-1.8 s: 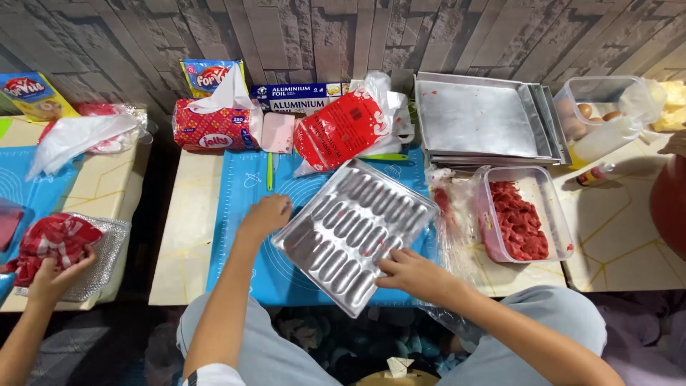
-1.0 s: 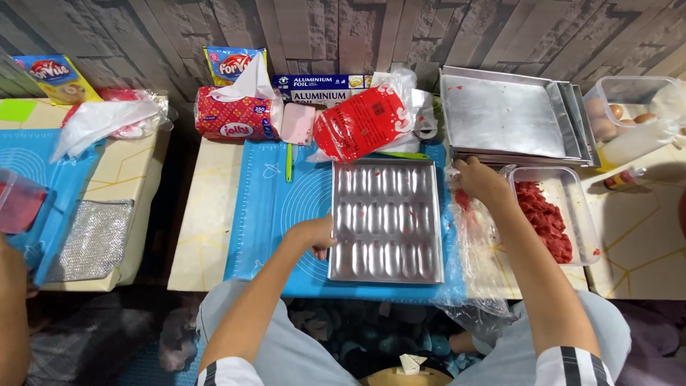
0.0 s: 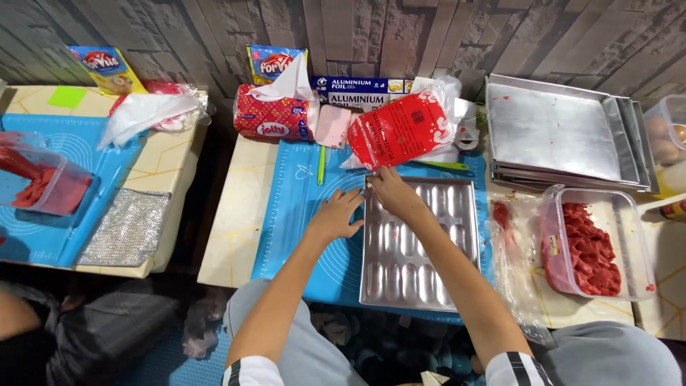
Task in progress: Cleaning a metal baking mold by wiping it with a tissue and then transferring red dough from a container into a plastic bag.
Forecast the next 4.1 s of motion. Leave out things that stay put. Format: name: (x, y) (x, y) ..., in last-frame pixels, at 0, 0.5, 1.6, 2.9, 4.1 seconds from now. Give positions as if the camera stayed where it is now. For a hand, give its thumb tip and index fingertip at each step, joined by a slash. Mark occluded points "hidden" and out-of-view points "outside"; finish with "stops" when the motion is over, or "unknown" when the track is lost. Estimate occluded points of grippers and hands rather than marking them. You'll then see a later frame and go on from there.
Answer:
crumpled white tissue: (371, 180) (372, 177) (374, 188) (387, 203) (399, 203)
left hand: (362, 222)/(363, 200) (364, 239)/(354, 209) (367, 245)/(364, 211) (368, 255)/(372, 218) (371, 257)/(374, 217)
right hand: (375, 188)/(374, 183) (370, 196)/(363, 183) (387, 210)/(369, 197) (395, 208)/(390, 203) (405, 216)/(397, 207)

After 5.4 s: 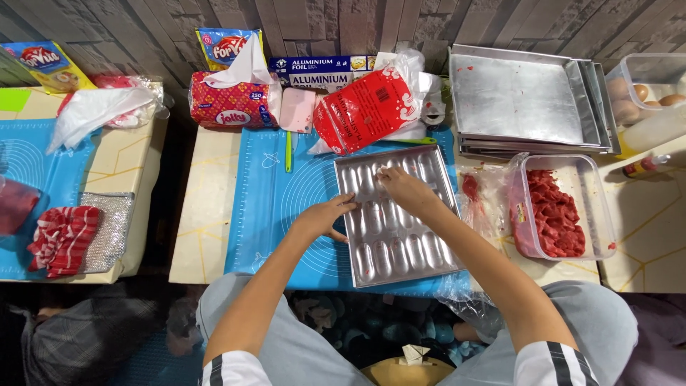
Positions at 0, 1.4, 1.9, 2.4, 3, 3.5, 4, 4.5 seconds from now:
crumpled white tissue: (382, 175) (398, 182) (399, 173) (397, 178) (407, 191) (369, 177) (345, 169) (408, 161)
left hand: (348, 244)/(355, 206) (347, 242)/(356, 203) (348, 241)/(358, 203) (348, 242)/(357, 204) (349, 242)/(358, 203) (350, 245)/(350, 205) (347, 231)/(343, 205) (349, 228)/(348, 201)
right hand: (396, 183)/(383, 178) (407, 182)/(396, 171) (403, 181)/(403, 160) (399, 183)/(401, 179) (418, 201)/(415, 194) (370, 172)/(364, 161) (356, 175)/(350, 170) (416, 164)/(416, 161)

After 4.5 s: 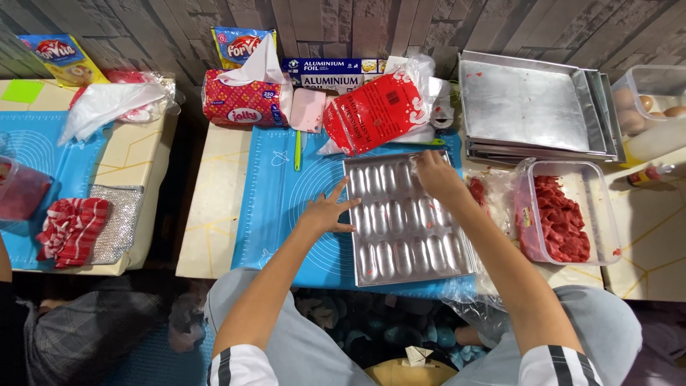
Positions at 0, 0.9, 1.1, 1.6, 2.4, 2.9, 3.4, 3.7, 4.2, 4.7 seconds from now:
crumpled white tissue: (416, 163) (416, 186) (420, 192) (446, 185) (424, 173) (426, 163) (416, 170) (418, 181) (419, 195) (412, 200)
right hand: (424, 166)/(424, 164) (427, 194)/(427, 192) (429, 197)/(429, 196) (453, 174)/(437, 171) (420, 191)/(420, 162) (425, 162)/(422, 153) (426, 173)/(418, 170) (422, 189)/(419, 178) (428, 200)/(427, 190) (417, 209)/(420, 202)

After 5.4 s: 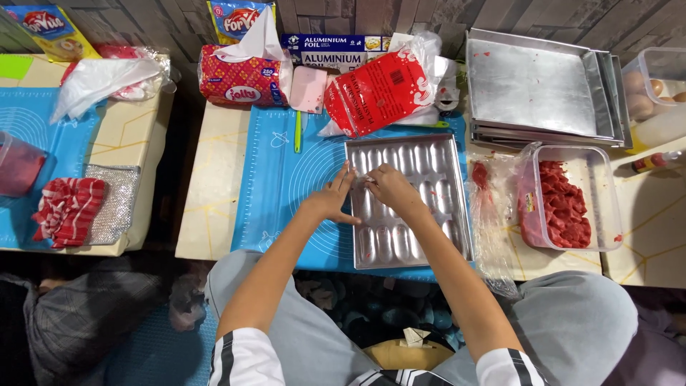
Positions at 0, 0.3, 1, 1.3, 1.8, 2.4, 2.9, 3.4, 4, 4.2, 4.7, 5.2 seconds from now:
crumpled white tissue: (364, 181) (356, 182) (356, 208) (357, 220) (401, 201) (399, 187) (382, 189) (380, 191) (375, 193) (375, 195) (376, 205) (385, 213)
left hand: (360, 221)/(353, 169) (347, 214)/(345, 161) (344, 212)/(350, 172) (348, 211)/(350, 174) stops
right hand: (367, 184)/(369, 175) (363, 187)/(359, 180) (362, 217)/(357, 212) (365, 226)/(362, 224) (401, 207)/(398, 202) (400, 189)/(396, 180) (387, 193)/(383, 180) (388, 192)/(382, 183) (375, 201)/(380, 187) (382, 197)/(381, 191) (379, 213)/(380, 207) (399, 222)/(391, 218)

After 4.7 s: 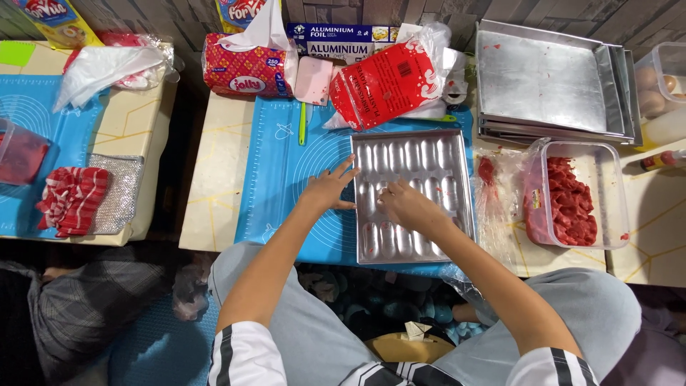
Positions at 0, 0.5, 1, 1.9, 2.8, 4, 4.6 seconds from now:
crumpled white tissue: (382, 199) (390, 208) (396, 197) (411, 212) (416, 200) (434, 201) (435, 192)
right hand: (385, 207)/(385, 201) (404, 218)/(397, 213) (415, 208)/(400, 199) (416, 220)/(418, 217) (426, 199)/(422, 196) (427, 203)/(432, 198) (451, 203)/(442, 198)

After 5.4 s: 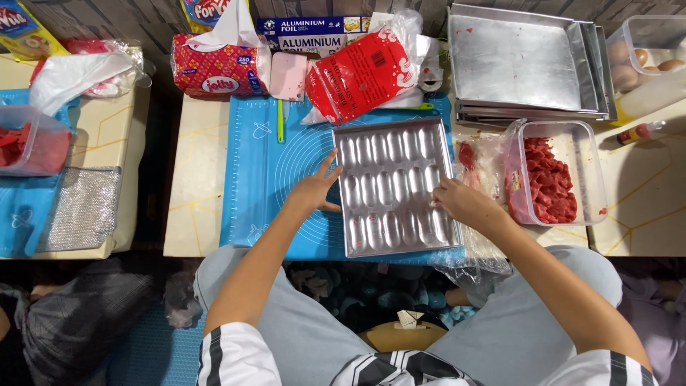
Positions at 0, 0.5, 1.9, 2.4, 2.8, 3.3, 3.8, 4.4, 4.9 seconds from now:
metal baking mold with oval cavities: (397, 186) (396, 186) (386, 170) stops
crumpled white tissue: (436, 199) (446, 186) (427, 150) (414, 160) (397, 168) (383, 208) (363, 208) (343, 230) (368, 228)
left hand: (338, 210)/(340, 169) (336, 206)/(339, 170) (328, 188)/(329, 160) (330, 193)/(328, 162) (329, 192)/(329, 161) (330, 192)/(332, 165) (328, 192)/(331, 167) stops
right hand: (435, 204)/(441, 199) (453, 181)/(441, 171) (431, 149)/(433, 134) (420, 156)/(424, 150) (394, 164)/(396, 159) (396, 203)/(394, 203) (387, 208)/(378, 208) (343, 237)/(346, 229) (380, 230)/(372, 232)

